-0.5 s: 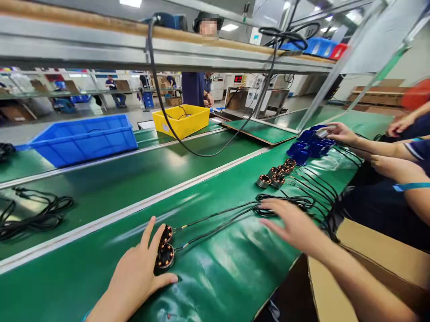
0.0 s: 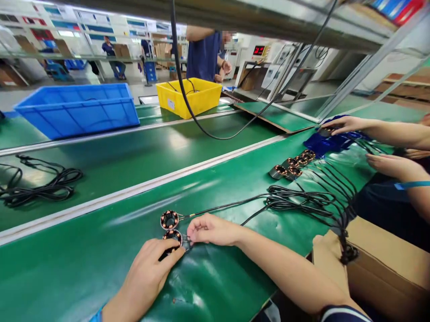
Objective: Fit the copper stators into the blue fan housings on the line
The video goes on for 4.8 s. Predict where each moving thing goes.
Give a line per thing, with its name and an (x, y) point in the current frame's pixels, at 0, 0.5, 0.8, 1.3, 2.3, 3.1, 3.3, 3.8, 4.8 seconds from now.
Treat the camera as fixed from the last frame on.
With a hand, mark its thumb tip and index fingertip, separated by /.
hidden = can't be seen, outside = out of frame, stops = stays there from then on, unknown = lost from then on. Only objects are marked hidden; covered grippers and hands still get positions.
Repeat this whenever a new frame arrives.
pair of copper stators with black cables: (42, 185) (42, 185) (42, 185) (42, 185) (42, 185) (83, 171) (58, 136) outside (355, 224)
left hand: (172, 256)/(184, 251) (170, 238)/(176, 229) (172, 225)/(181, 224) (152, 239)/(154, 232) (137, 239)/(130, 244) (153, 254)/(142, 242) stops
right hand: (188, 240)/(189, 239) (195, 206)/(193, 209) (187, 212)/(187, 217) (206, 240)/(198, 224) (201, 197)/(202, 200) (117, 180)/(119, 173) (79, 142)/(91, 147) (27, 101)/(32, 101) (290, 225)/(281, 202)

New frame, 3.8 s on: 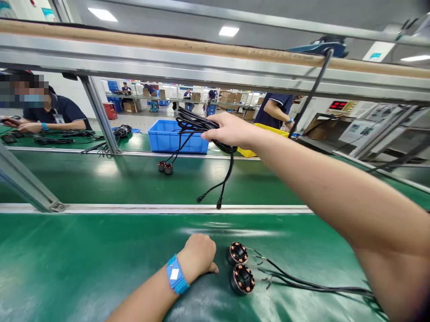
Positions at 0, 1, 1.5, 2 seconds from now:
pair of copper stators with black cables: (198, 127) hidden outside (278, 227)
right hand: (204, 138)/(205, 138) outside/(429, 308) outside (302, 240)/(294, 233)

